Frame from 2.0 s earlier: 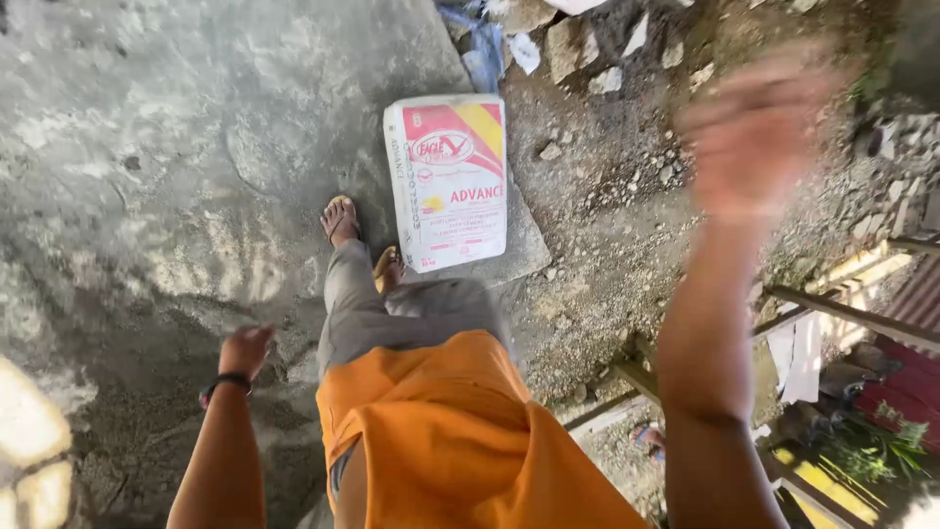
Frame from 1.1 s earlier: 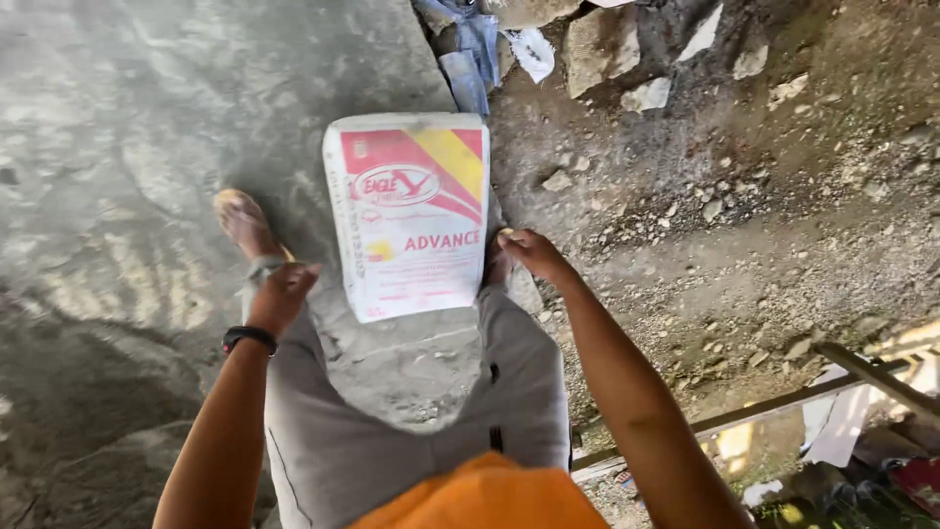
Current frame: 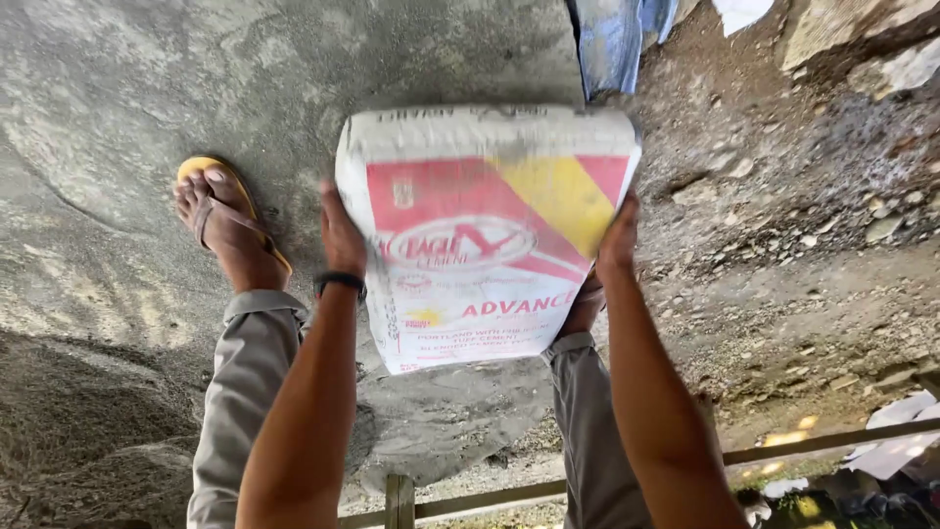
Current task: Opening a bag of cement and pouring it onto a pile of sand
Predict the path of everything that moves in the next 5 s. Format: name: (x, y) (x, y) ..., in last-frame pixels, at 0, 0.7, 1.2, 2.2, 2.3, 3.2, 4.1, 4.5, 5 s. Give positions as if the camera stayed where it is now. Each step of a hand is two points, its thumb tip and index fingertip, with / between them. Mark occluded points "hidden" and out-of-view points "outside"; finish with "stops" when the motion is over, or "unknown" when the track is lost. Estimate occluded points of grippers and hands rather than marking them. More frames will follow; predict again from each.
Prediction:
white, red and yellow cement bag: (482, 240) (438, 273) (435, 264) hidden hidden outside outside outside hidden
left hand: (329, 173)/(337, 177) (279, 295)/(300, 289) (314, 254)/(342, 253) unknown
right hand: (613, 175)/(597, 174) (602, 261)/(602, 259) (550, 212)/(539, 226) outside outside (474, 158)/(585, 153) (244, 334)/(347, 443) outside/(540, 47) (148, 185)/(362, 254)

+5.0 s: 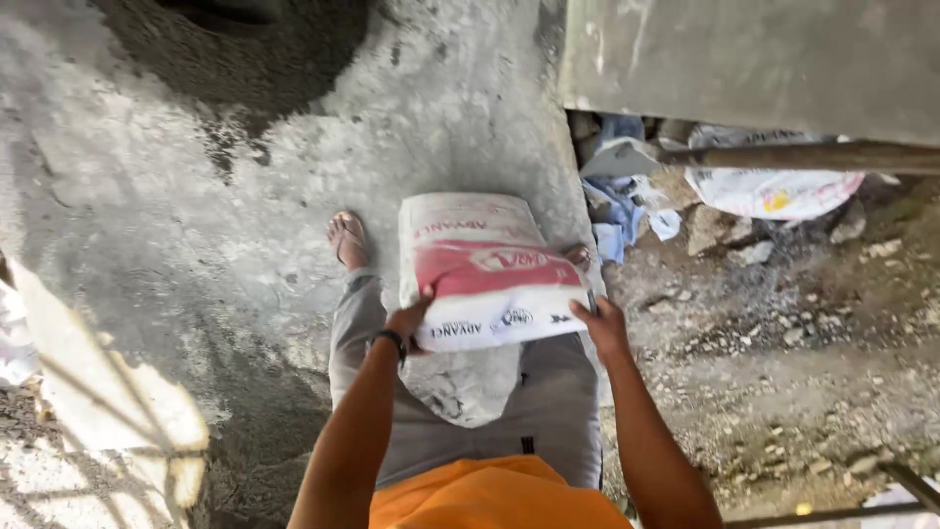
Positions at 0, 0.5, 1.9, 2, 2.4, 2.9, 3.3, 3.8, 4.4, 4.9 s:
white, red and yellow cement bag: (491, 272) (481, 291) (480, 222) (481, 227) (480, 222) (495, 231) (482, 234) (481, 233) (489, 232) (488, 221)
left hand: (464, 285)/(433, 314) (432, 352)/(416, 356) (464, 297)/(425, 293) (462, 295)/(421, 299) (454, 295)/(439, 314) (488, 311)/(470, 327) (468, 315)/(450, 324) (449, 202)/(451, 191) (484, 159)/(488, 151) (483, 157)/(495, 150)
right hand: (561, 301)/(580, 311) (546, 350)/(562, 346) (503, 261)/(531, 233) (494, 252)/(524, 231) (474, 292)/(484, 300) (514, 298)/(522, 301) (513, 197)/(548, 166) (519, 263)/(518, 259) (506, 164)/(513, 162) (502, 164)/(511, 168)

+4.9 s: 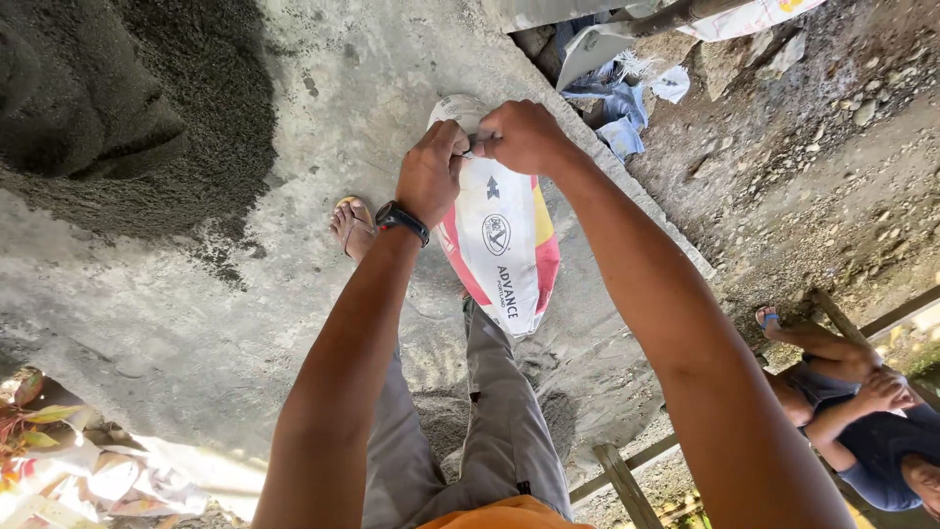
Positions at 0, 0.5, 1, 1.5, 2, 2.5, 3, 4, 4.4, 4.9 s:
left hand: (454, 160)/(462, 148) (467, 160)/(472, 146) (451, 166)/(488, 138) (483, 174)/(486, 151) (476, 173)/(467, 168) (470, 184)/(476, 172) (470, 186)/(475, 177) (475, 186)/(482, 183) (458, 172)/(460, 167) (456, 157)/(466, 153)
right hand: (477, 153)/(488, 151) (481, 147)/(497, 150) (495, 141)/(496, 154) (488, 157)/(500, 150) (473, 147)/(476, 149) (478, 165)/(483, 159) (478, 163)/(470, 171) (469, 139)/(461, 143) (489, 171)/(482, 165) (505, 175)/(502, 179)

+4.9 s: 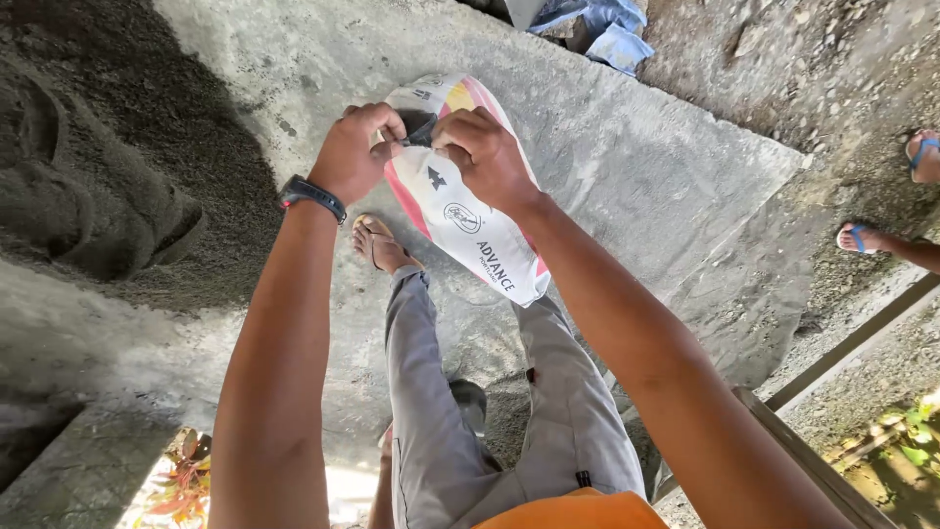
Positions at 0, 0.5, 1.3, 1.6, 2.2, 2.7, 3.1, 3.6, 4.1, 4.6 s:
left hand: (394, 144)/(399, 136) (401, 145)/(409, 150) (373, 139)/(405, 143) (392, 145)/(410, 143) (416, 134)/(425, 134) (419, 150)/(421, 138) (429, 133)/(430, 135) (417, 134)/(418, 124) (403, 151)/(405, 129) (431, 113)/(414, 122)
right hand: (442, 144)/(436, 149) (437, 155)/(429, 151) (438, 161)/(402, 148) (430, 154)/(424, 156) (435, 185)/(423, 193) (443, 147)/(442, 148) (428, 163)/(434, 165) (441, 199)/(418, 197) (425, 162)/(459, 193) (436, 157)/(438, 169)

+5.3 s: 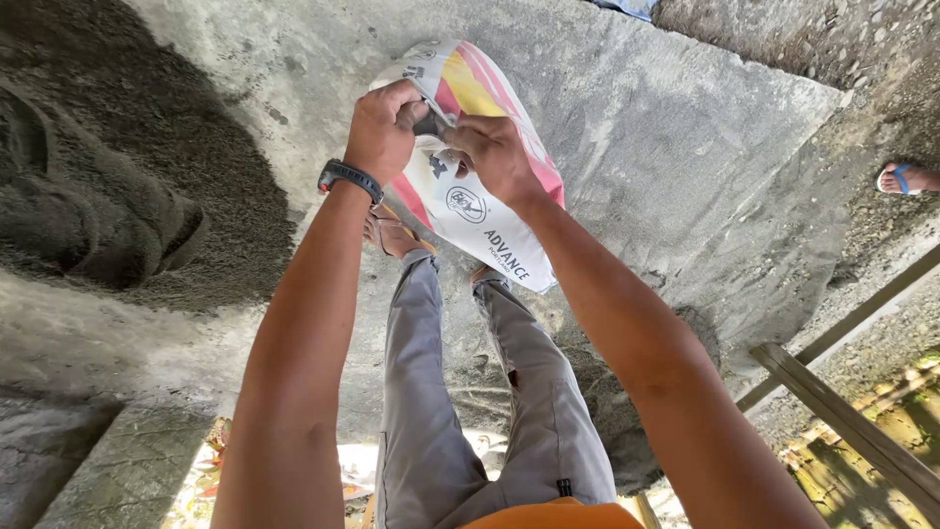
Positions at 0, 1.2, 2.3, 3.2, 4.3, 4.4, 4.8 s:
left hand: (407, 114)/(411, 120) (422, 132)/(426, 125) (445, 122)/(436, 136) (437, 138)/(426, 152) (420, 108)/(410, 116) (419, 97)/(400, 92) (406, 135)/(388, 98)
right hand: (450, 133)/(464, 156) (452, 114)/(460, 133) (447, 137)/(444, 147) (451, 154)/(466, 177) (466, 147)/(447, 154) (470, 166)/(458, 175) (435, 171)/(432, 152)

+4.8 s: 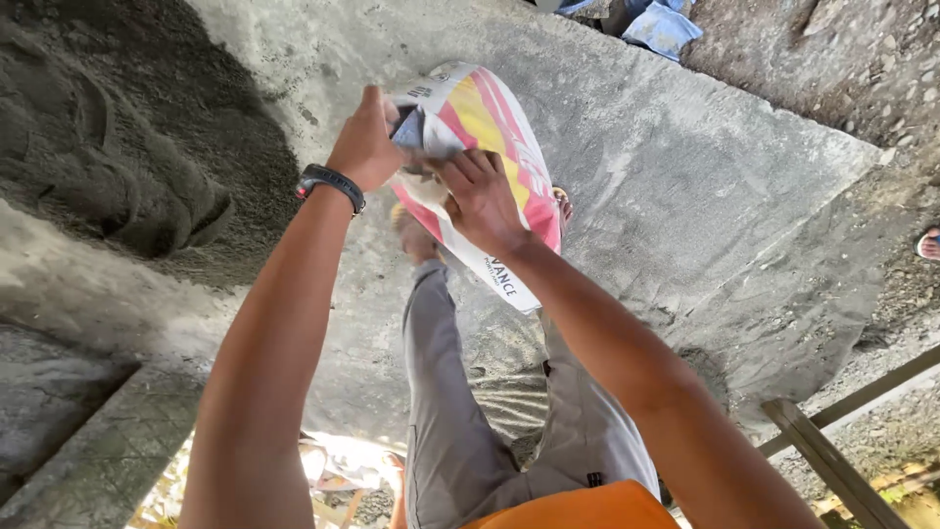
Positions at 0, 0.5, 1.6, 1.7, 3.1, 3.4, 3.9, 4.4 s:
left hand: (410, 153)/(396, 118) (408, 146)/(401, 150) (420, 116)/(428, 109) (417, 112)/(433, 101) (411, 162)/(407, 169) (427, 159)/(413, 162) (409, 170)/(413, 166) (417, 147)/(408, 147)
right hand: (428, 189)/(427, 171) (432, 189)/(427, 170) (422, 200)/(406, 184) (424, 211)/(408, 192) (436, 177)/(438, 195) (420, 184)/(432, 216) (402, 177)/(402, 182) (424, 184)/(416, 202)

